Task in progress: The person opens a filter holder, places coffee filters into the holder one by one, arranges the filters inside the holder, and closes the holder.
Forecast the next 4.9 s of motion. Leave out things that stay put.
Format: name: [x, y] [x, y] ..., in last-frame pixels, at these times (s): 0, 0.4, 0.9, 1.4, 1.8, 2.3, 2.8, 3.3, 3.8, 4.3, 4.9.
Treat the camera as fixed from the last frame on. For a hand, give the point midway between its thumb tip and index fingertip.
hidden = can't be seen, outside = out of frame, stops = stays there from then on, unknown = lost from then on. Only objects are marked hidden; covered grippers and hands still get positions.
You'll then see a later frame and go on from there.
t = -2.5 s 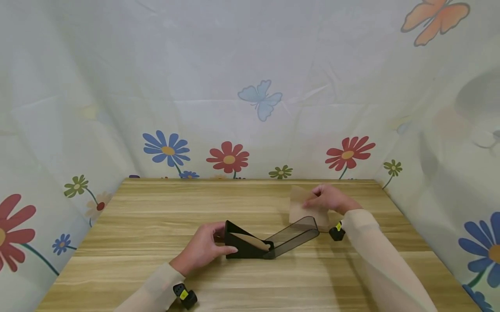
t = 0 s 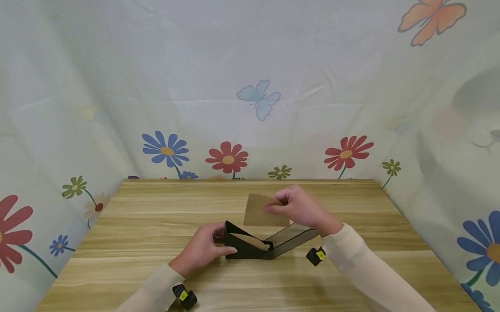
brown paper coffee filter: [265, 211] [258, 220] [252, 225] [247, 228] [245, 229] [243, 230] [243, 231] [244, 234] hidden hidden hidden
right hand: [271, 211] [264, 219] [257, 227] [253, 230] [251, 231] [251, 234] [253, 236] [253, 240] [252, 239] [253, 237] [259, 223]

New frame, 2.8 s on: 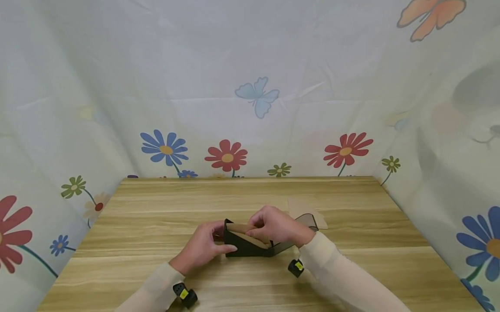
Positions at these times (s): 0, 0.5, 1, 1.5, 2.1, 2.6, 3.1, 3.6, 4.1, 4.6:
brown paper coffee filter: [308, 214] [308, 214] [308, 214] [308, 214] [308, 214] [308, 214] [308, 214] [308, 214] [304, 206] [302, 205]
right hand: [253, 234] [253, 238] [252, 237] [253, 235] [258, 221] [275, 200] [296, 196] [301, 204] [306, 210] [306, 211]

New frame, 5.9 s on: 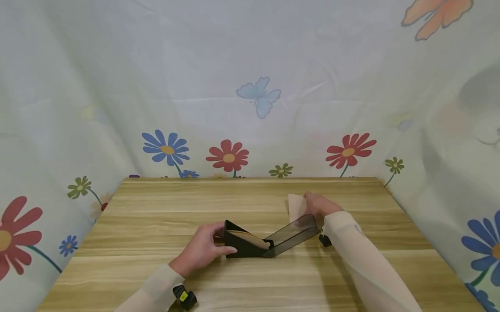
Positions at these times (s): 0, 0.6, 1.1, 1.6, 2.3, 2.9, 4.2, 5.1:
brown paper coffee filter: [300, 209] [301, 205] [300, 203] [298, 196] [282, 193] [268, 206] [257, 222] [246, 225]
right hand: [302, 210] [300, 207] [301, 202] [300, 195] [287, 196] [280, 205] [264, 223] [255, 232]

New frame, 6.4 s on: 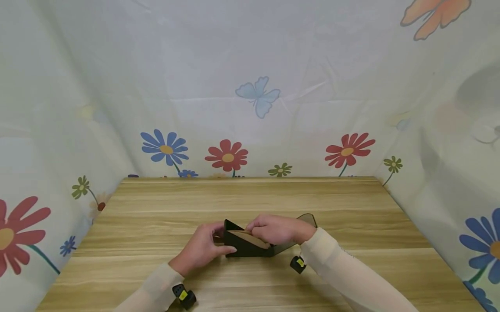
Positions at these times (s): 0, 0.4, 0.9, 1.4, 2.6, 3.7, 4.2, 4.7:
right hand: [251, 236] [252, 236] [253, 239] [253, 233] [301, 222] [289, 220] [268, 219] [253, 224]

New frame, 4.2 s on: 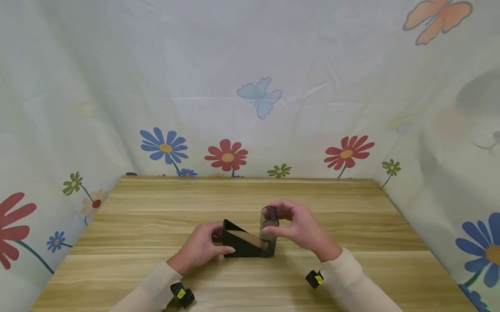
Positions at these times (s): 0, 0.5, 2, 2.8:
right hand: [267, 219] [252, 225] [244, 234] [246, 234]

